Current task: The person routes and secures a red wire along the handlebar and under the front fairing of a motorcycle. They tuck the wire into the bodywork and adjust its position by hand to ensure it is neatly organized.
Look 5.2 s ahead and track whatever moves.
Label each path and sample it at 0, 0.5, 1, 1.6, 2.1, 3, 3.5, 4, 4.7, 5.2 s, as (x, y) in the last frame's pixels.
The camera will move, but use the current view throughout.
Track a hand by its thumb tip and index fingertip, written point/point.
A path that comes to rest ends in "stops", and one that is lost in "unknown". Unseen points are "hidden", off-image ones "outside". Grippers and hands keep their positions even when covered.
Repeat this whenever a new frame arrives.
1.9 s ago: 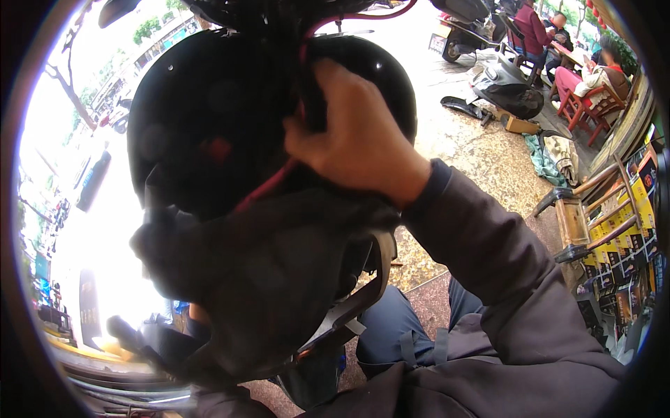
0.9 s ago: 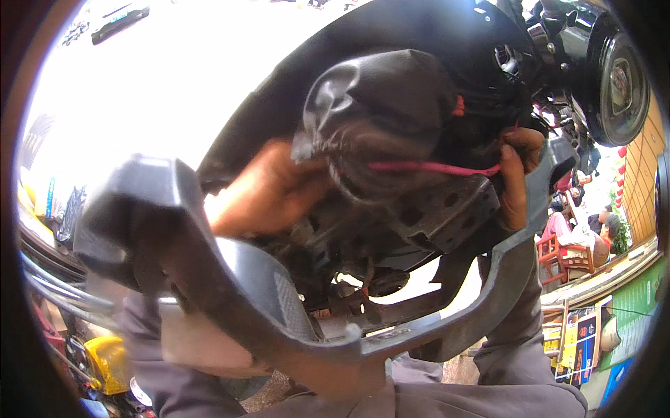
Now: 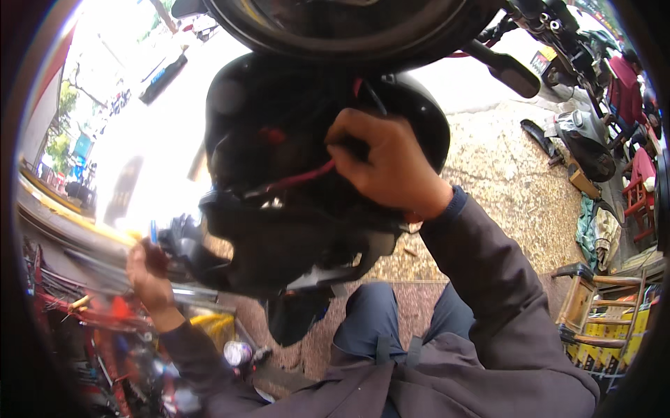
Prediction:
red wire: (312, 173) (305, 176) (311, 175) (313, 148) (327, 117) (358, 57) (357, 48) (353, 51) (345, 66) (349, 57)
left hand: (135, 246)/(142, 236) (224, 180)/(235, 175) (282, 190)/(288, 175) (297, 172)/(296, 159) (281, 141)/(280, 128) (341, 82)/(305, 68) (348, 74)/(309, 70) (337, 67)/(296, 62) (332, 66)/(305, 67) (295, 68)/(294, 63)
right hand: (335, 150)/(336, 143) (338, 169)/(335, 154) (326, 169)/(325, 145) (333, 148)/(337, 138) (339, 128)/(360, 125) (402, 79)/(395, 58) (387, 72)/(380, 47) (398, 55)/(383, 49) (384, 102)/(368, 56) (374, 118)/(367, 71)

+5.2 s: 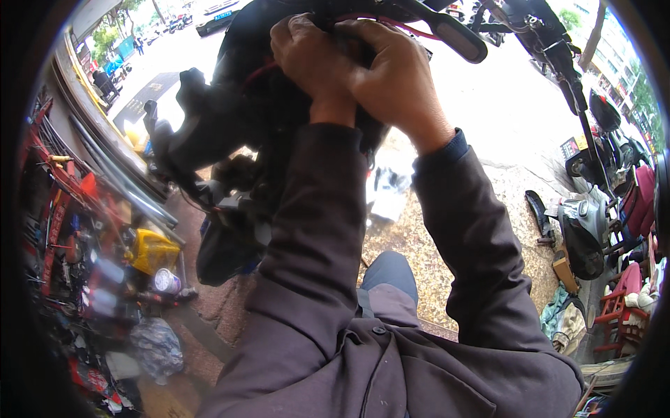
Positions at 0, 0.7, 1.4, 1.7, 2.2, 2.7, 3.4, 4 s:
red wire: (341, 21) (343, 22) (262, 70) (285, 55) (332, 30) (320, 34) (329, 33) (337, 28)
left hand: (302, 21)/(307, 20) (319, 28)/(314, 25) (324, 27)/(313, 22) (323, 39)/(306, 29) (310, 38)/(299, 24) (307, 40)/(300, 24) (318, 43)/(326, 24) (329, 38)/(346, 13)
right hand: (333, 61)/(344, 28) (352, 42)/(342, 33) (343, 26)/(339, 18) (343, 28)/(342, 20) (354, 37)/(352, 22) (302, 70)/(301, 54) (303, 81)/(332, 51) (322, 71)/(331, 62)

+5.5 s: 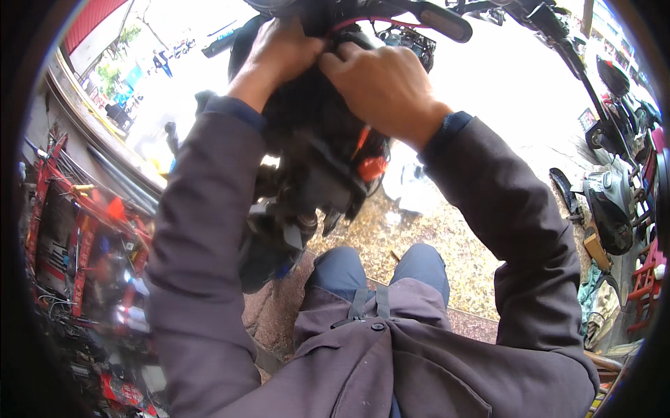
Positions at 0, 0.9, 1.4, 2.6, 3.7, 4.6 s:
red wire: (341, 25) (340, 27) (337, 28) (331, 23) (406, 61) (387, 54)
left hand: (320, 42)/(309, 20) (318, 51)/(297, 39) (329, 45)/(299, 36) (308, 46)/(284, 21) (308, 75)/(321, 71) (318, 59)/(330, 70)
right hand: (351, 75)/(335, 61) (351, 86)/(336, 69) (379, 35)/(377, 35) (394, 39)/(392, 35) (339, 65)/(328, 64) (343, 76)/(350, 72)

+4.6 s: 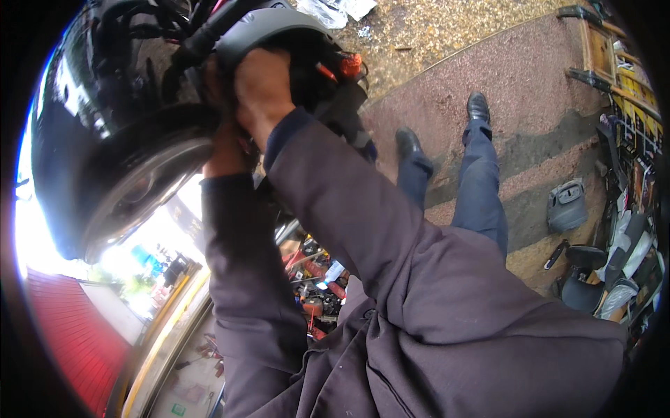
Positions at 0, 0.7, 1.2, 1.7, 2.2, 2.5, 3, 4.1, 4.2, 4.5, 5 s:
red wire: (218, 8) (187, 70) (194, 74) (231, 11) (237, 20) (241, 22) hidden (233, 142) stops
left hand: (203, 82)/(213, 68) (207, 79)/(204, 67) (204, 80)/(217, 74) (212, 83)/(233, 79) (213, 99)/(226, 95) (216, 98)/(221, 93) (230, 84)/(214, 76) (217, 173)/(204, 159) (218, 169)/(204, 154) (230, 207)/(226, 199) (267, 234)/(264, 228)
right hand: (233, 60)/(230, 53) (225, 81)/(217, 75) (226, 66)/(218, 50) (231, 63)/(226, 60) (233, 48)/(228, 37) (225, 46)/(222, 44) (312, 15)/(305, 0) (426, 117)/(426, 99) (424, 127)/(425, 109) (409, 143)/(411, 124) (382, 85)/(386, 64)

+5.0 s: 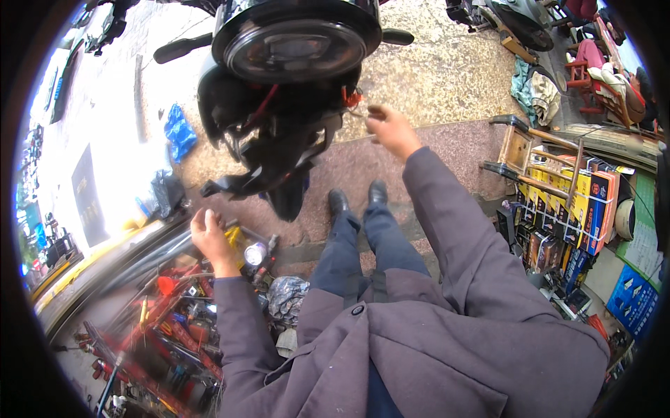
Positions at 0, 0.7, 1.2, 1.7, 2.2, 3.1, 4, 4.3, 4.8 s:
red wire: (268, 99) (268, 99) (268, 99) (289, 70) (283, 71) (281, 70) (253, 95) (251, 96) (254, 88)
left hand: (208, 211)/(204, 206) (274, 177)/(258, 164) (239, 128)/(214, 122) (240, 112)/(228, 107) (255, 117)/(222, 100) (262, 107)/(252, 83) (244, 118)/(239, 102) (241, 121)/(236, 114) (242, 113)/(233, 106)
right hand: (365, 120)/(368, 110) (365, 156)/(363, 151) (299, 120)/(296, 114) (254, 106)/(259, 92) (268, 99)/(271, 97) (273, 101)/(274, 93) (267, 83)/(263, 78) (263, 89)/(259, 82) (261, 92)/(262, 82)

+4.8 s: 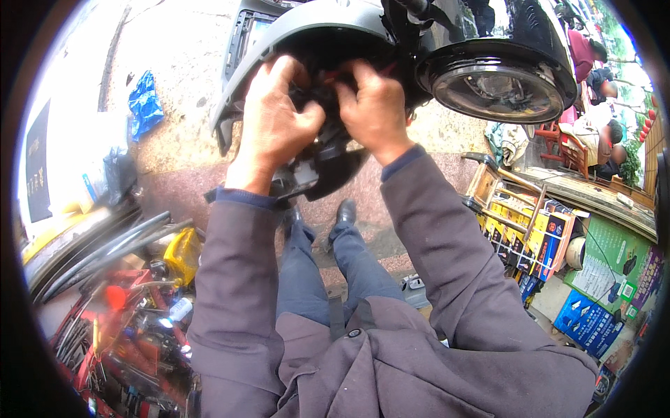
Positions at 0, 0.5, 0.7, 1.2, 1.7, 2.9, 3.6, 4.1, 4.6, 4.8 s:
red wire: (331, 75) (328, 76) (329, 81) (326, 85) (326, 79) (328, 88) (321, 92) (322, 86) (320, 81) (317, 83)
left hand: (307, 101)/(299, 87) (319, 89)/(303, 70) (317, 90)/(304, 69) (316, 97)/(304, 69) (304, 102)/(274, 81) (274, 69)/(286, 62) (242, 98)/(255, 95) (237, 69)/(245, 62) (255, 61)/(262, 57) (273, 65)/(262, 69)
right hand: (334, 83)/(340, 73) (338, 78)/(336, 71) (340, 72)/(337, 67) (343, 83)/(343, 74) (338, 78)/(341, 68) (352, 46)/(359, 60) (339, 45)/(350, 63) (350, 42)/(356, 55) (352, 43)/(360, 49) (347, 39)/(352, 40)

